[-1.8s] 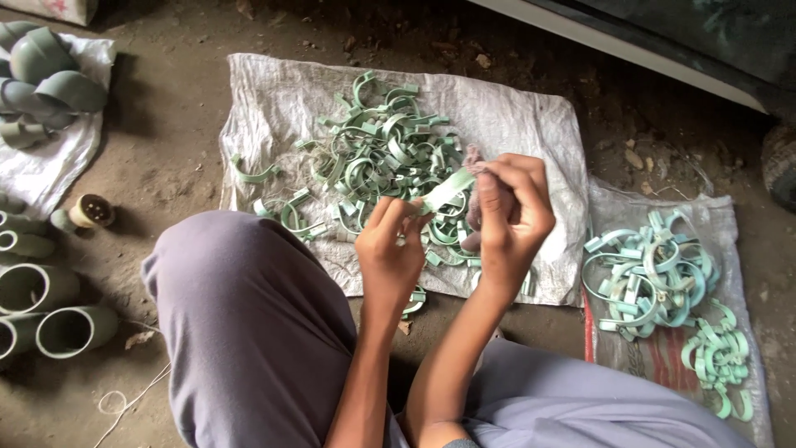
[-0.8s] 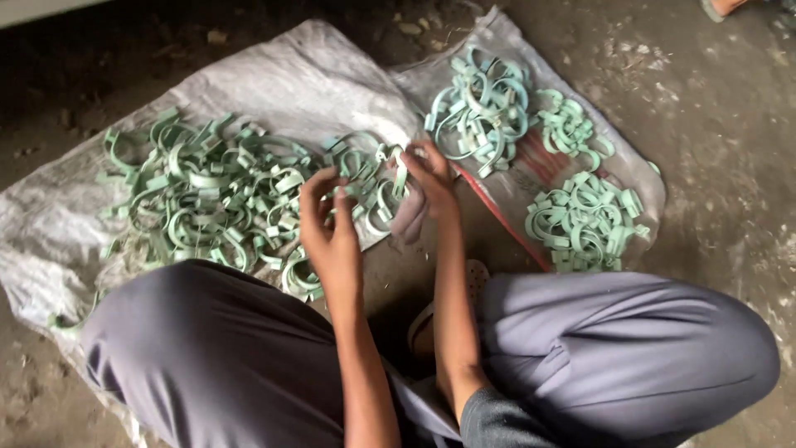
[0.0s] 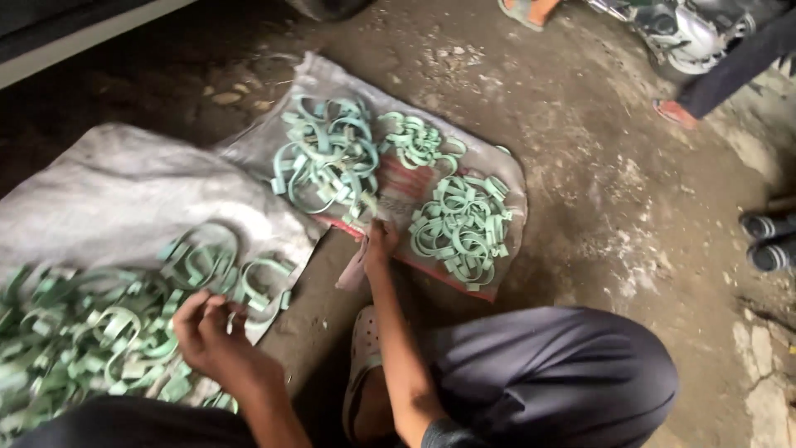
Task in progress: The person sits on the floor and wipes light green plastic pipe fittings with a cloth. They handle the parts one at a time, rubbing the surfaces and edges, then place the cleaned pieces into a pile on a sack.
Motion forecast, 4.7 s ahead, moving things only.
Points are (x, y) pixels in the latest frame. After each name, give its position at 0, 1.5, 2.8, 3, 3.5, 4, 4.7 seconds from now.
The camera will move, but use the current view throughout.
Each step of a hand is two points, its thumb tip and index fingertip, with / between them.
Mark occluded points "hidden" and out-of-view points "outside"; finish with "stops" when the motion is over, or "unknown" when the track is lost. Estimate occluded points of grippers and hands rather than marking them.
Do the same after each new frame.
pink cloth: (356, 265) (175, 312) (56, 389) (55, 382) outside hidden outside
left hand: (223, 309)/(211, 297) outside outside outside unknown
right hand: (375, 220)/(378, 219) (205, 247)/(193, 252) outside (0, 352)/outside outside unknown

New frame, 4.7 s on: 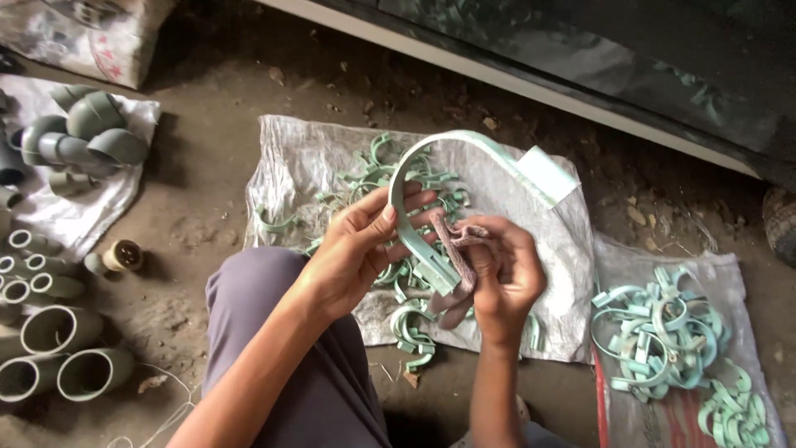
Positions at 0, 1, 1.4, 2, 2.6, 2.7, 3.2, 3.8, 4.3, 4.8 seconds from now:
pink cloth: (455, 274) (408, 235) (391, 238) (380, 240) (412, 230) (410, 234) (406, 227) (406, 240) (394, 284) (408, 295)
large light green pipe clamp: (435, 147) (357, 121) (332, 117) (332, 122) (311, 112) (313, 113) (308, 115) (314, 122) (354, 176) (359, 188)
left hand: (396, 203)/(420, 184) (361, 206)/(354, 172) (342, 200)/(335, 171) (336, 197)/(337, 173) (317, 194)/(321, 170) (323, 193)/(323, 168) (317, 193)/(318, 170) (325, 198)/(322, 170) (352, 207)/(351, 169) (387, 222)/(390, 173)
right hand: (470, 236)/(483, 220) (415, 231)/(400, 229) (402, 225)/(391, 228) (388, 224)/(372, 230) (415, 222)/(402, 225) (411, 223)/(399, 228) (405, 221)/(406, 218) (409, 216)/(411, 209) (433, 213)/(430, 201) (431, 228)/(424, 221)

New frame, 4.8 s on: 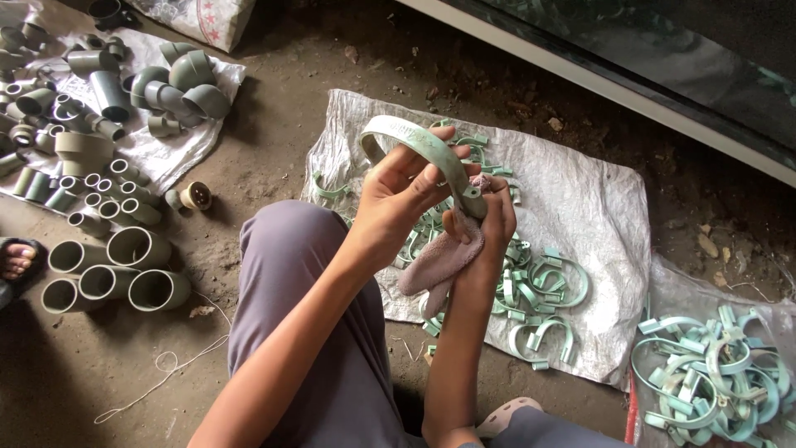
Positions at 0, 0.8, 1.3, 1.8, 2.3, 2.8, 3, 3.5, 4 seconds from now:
pink cloth: (445, 255) (485, 209) (452, 213) (466, 202) (466, 204) (467, 210) (459, 208) (468, 207) (464, 221)
large light green pipe clamp: (417, 139) (432, 138) (408, 122) (417, 125) (407, 124) (416, 124) (404, 120) (415, 132) (429, 122)
left hand: (438, 169)/(448, 127) (450, 146)/(455, 126) (442, 142)/(445, 113) (436, 147)/(447, 123) (432, 147)/(440, 123) (445, 151)/(453, 131) (434, 145)/(439, 121) (457, 158)/(460, 139) (452, 146)/(465, 131)
right hand: (478, 192)/(473, 186) (511, 191)/(517, 179) (466, 189)/(470, 176) (460, 186)/(462, 196) (451, 188)/(462, 193) (460, 188)/(458, 208) (444, 193)/(450, 193) (479, 185)/(465, 212) (485, 187)/(470, 217)

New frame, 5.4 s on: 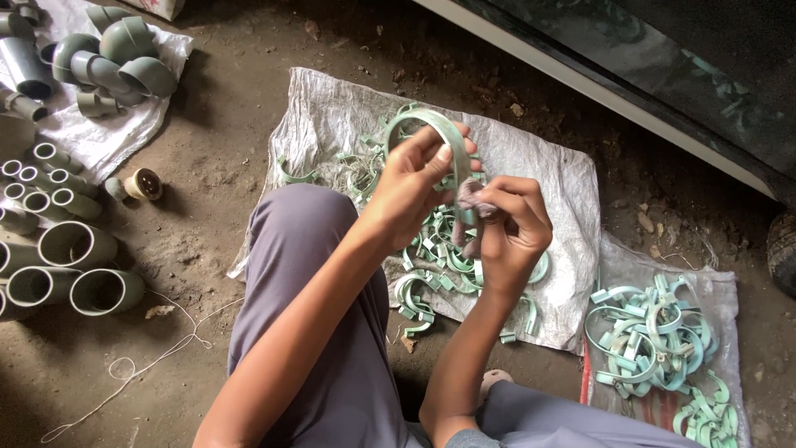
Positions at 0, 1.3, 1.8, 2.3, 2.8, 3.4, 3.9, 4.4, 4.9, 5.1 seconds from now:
pink cloth: (470, 212) (474, 241) (478, 223) (480, 216) (485, 179) (490, 181) (486, 176) (471, 199) (480, 203) (481, 203)
large light green pipe clamp: (435, 124) (458, 135) (516, 153) (506, 153) (497, 134) (488, 134) (500, 133) (529, 111) (565, 100) (563, 92)
left hand: (450, 145)/(463, 127) (465, 160)/(483, 137) (477, 200)/(484, 161) (477, 182)/(473, 169) (466, 178)/(459, 159) (466, 185)/(462, 163) (477, 181)/(471, 161) (473, 169)/(470, 145) (485, 172)/(487, 145) (480, 164)/(482, 141)
right hand: (482, 190)/(472, 198) (484, 212)/(472, 210) (504, 181)/(504, 176) (502, 176)/(499, 172) (486, 162)/(482, 158) (496, 164)/(489, 160) (493, 158)/(490, 163) (495, 158)/(486, 157) (507, 170)/(497, 170) (512, 177)/(504, 169)

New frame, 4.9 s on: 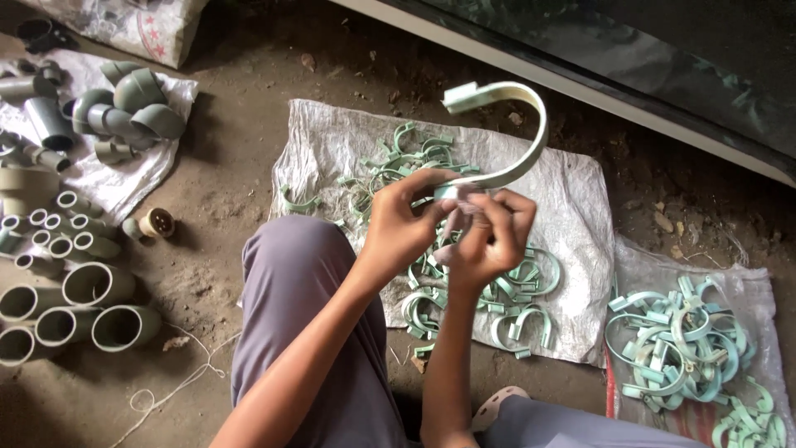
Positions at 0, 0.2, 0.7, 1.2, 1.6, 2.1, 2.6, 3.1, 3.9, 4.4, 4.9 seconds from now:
pink cloth: (455, 230) (457, 230) (477, 198) (483, 210) (559, 269) (565, 319) (535, 219) (479, 186) (470, 179) (507, 182) (518, 232)
large light green pipe clamp: (529, 124) (525, 117) (511, 126) (508, 79) (570, 150) (568, 223) (533, 161) (460, 125) (473, 133) (494, 152) (497, 175)
left hand: (457, 199)/(458, 173) (450, 193)/(452, 169) (476, 190)/(474, 164) (480, 169)/(479, 141) (542, 218)/(531, 187) (553, 282)/(535, 241) (501, 229)/(496, 192) (455, 202)/(448, 161) (448, 216)/(455, 179) (455, 225)/(464, 190) (450, 234)/(468, 204)
right hand: (480, 195)/(469, 197) (485, 203)/(476, 195) (475, 162)/(465, 155) (534, 105)/(522, 91) (602, 204)/(599, 186) (594, 229)/(608, 214) (548, 185)/(549, 174) (495, 154)/(493, 145) (472, 176)/(465, 179) (514, 173)/(503, 176) (529, 177)/(521, 173)

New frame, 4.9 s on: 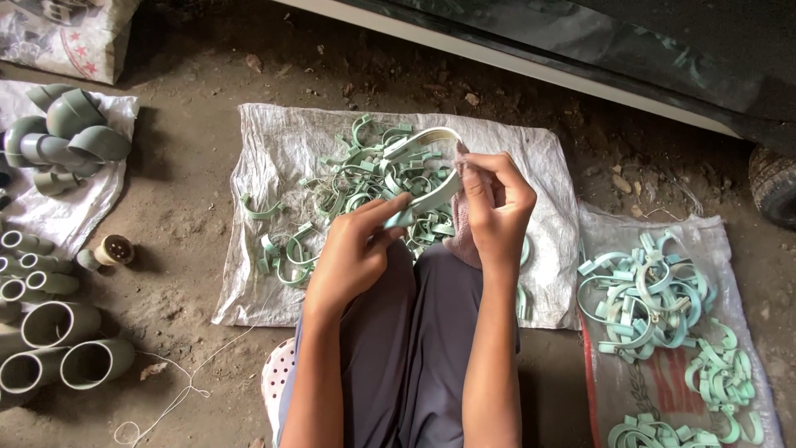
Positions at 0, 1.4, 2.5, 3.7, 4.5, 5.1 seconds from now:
pink cloth: (465, 218) (431, 207) (444, 202) (407, 195) (436, 207) (417, 200)
large light green pipe clamp: (438, 164) (442, 144) (460, 143) (407, 122) (442, 130) (424, 141)
left hand: (401, 228)/(415, 196) (420, 229)/(393, 175) (426, 223)/(412, 171) (396, 192)/(389, 174) (404, 201)/(406, 178) (404, 202)/(397, 161)
right hand: (468, 163)/(461, 159) (444, 164)/(451, 154) (471, 156)/(480, 145) (403, 174)/(397, 174) (448, 164)/(454, 149) (414, 175)/(418, 170)

